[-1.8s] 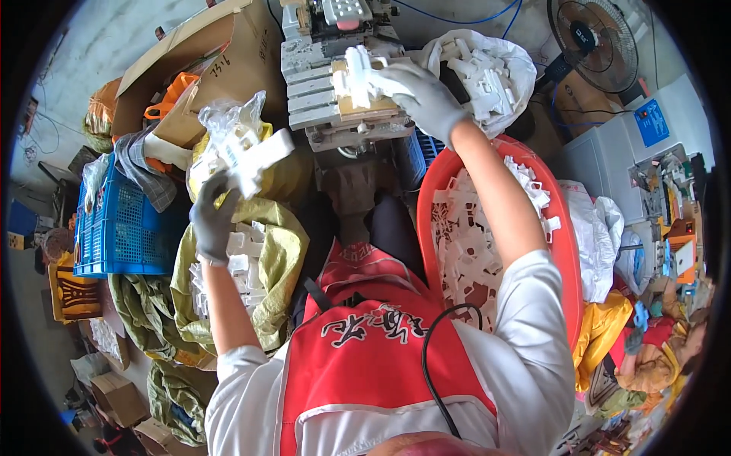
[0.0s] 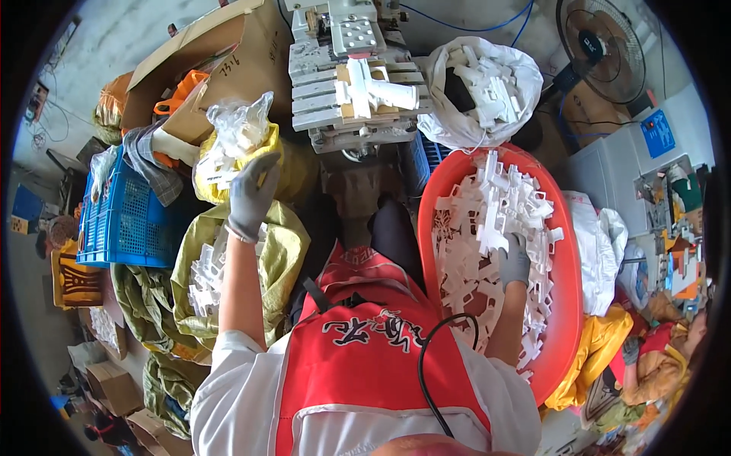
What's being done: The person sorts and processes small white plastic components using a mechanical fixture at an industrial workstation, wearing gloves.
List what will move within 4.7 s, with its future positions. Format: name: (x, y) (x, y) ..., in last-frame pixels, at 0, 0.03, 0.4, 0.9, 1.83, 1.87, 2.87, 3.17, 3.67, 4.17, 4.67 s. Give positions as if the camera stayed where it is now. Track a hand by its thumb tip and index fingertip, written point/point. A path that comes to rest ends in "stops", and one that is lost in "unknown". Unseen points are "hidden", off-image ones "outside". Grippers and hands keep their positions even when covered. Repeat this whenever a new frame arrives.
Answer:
white plastic toy gun shell: (492, 228) (492, 225) (467, 213) (476, 180) (374, 91) (374, 91) (374, 91) (374, 91) (374, 91) (374, 91) (243, 182)
white plastic toy gun shell: hidden hidden hidden hidden hidden hidden (477, 230) (460, 257) (470, 223) (483, 176) (367, 91)
left hand: (274, 169)/(275, 156) (277, 163)/(278, 150) (317, 114)/(316, 90) (344, 100)/(335, 78) (169, 283)/(167, 278) (162, 288)/(162, 283) (221, 231)/(224, 224) (245, 217)/(247, 210) (294, 129)/(293, 115) (344, 100)/(341, 78) (228, 211)/(221, 201)
right hand: (503, 252)/(506, 238) (502, 248)/(507, 233) (481, 237)/(487, 221) (494, 209)/(496, 195) (484, 172)/(483, 161) (489, 188)/(489, 180) (485, 242)/(488, 238) (457, 267)/(465, 254) (478, 241)/(475, 232) (495, 204)/(490, 189) (402, 107)/(389, 88)

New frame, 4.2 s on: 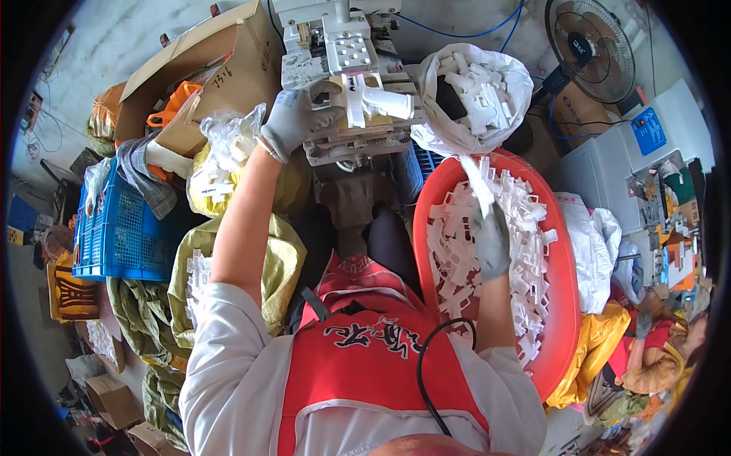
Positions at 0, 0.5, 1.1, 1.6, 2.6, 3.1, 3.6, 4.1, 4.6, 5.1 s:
white plastic toy gun shell: (370, 101) (239, 195) hidden hidden hidden hidden hidden hidden hidden hidden
white plastic toy gun shell: (477, 185) (362, 103) (370, 103) (370, 103) (370, 103) (370, 103) (213, 221) hidden hidden hidden
white plastic toy gun shell: hidden hidden hidden hidden (464, 229) (482, 189) (364, 100) (369, 104) stops
left hand: (339, 112)/(336, 90) (224, 223)/(218, 213) (165, 275)/(163, 270) (212, 243)/(213, 235) (319, 123)/(317, 97) (339, 111)/(333, 88) (205, 248)/(196, 237) (173, 298)/(165, 294) (198, 271)/(197, 265) (207, 248)/(206, 241)
right hand: (490, 212)/(484, 197) (397, 117)/(384, 99) (476, 260)/(481, 257) (454, 272)/(455, 257) (472, 245)/(468, 234) (484, 213)/(481, 200) (400, 116)/(382, 96) (448, 207)/(447, 200) (441, 241)/(446, 234) (470, 274)/(473, 269)

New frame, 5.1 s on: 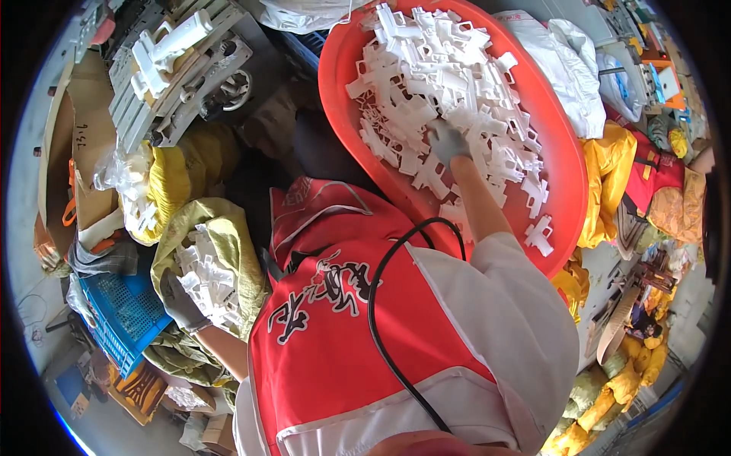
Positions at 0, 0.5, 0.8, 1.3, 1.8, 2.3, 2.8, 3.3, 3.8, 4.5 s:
white plastic toy gun shell: (162, 55) (162, 55) (162, 55) (162, 55) (120, 162) (169, 260) hidden hidden hidden hidden
white plastic toy gun shell: hidden hidden (399, 96) (361, 29) (148, 52) (157, 61) stops
white plastic toy gun shell: hidden hidden hidden hidden hidden hidden hidden hidden (406, 137) (370, 34)
left hand: (170, 276)/(167, 269) (162, 238)/(157, 229) (134, 150)/(125, 139) (158, 84)/(147, 72) (134, 190)/(126, 184) (178, 286)/(172, 280) (172, 280)/(168, 274) (181, 261)/(176, 254) (153, 191)/(147, 180) (155, 86)/(141, 74)
right hand: (431, 136)/(433, 129) (420, 132)/(421, 115) (423, 106)/(409, 105) (390, 54)/(379, 40) (218, 26)/(193, 14) (328, 20)/(325, 6) (432, 129)/(427, 112) (436, 155)/(439, 142) (417, 151)/(415, 137) (396, 64)/(393, 40)

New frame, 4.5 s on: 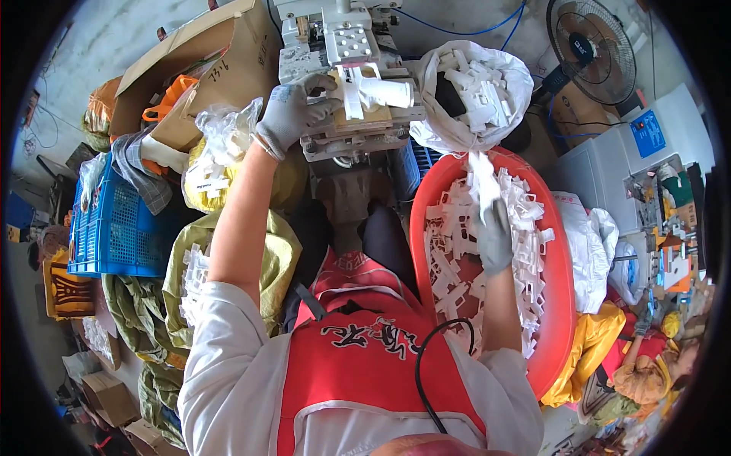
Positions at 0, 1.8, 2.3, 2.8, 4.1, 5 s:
white plastic toy gun shell: (483, 182) (365, 102) (365, 102) (365, 102) hidden hidden
white plastic toy gun shell: hidden (459, 229) (457, 216) (468, 209) (363, 100) (363, 100)
green woven sack of white parts: (231, 280) (231, 280) (231, 280) (231, 280) (223, 285) (246, 287)
left hand: (336, 108)/(331, 89) (281, 214)/(278, 203) (291, 150)/(288, 131) (337, 112)/(330, 89) (272, 328)/(256, 312) (255, 306)/(251, 287)
right hand: (482, 208)/(487, 191) (462, 242)/(455, 234) (461, 236)/(459, 223) (470, 237)/(474, 218) (285, 241)/(292, 211) (443, 254)/(445, 247)

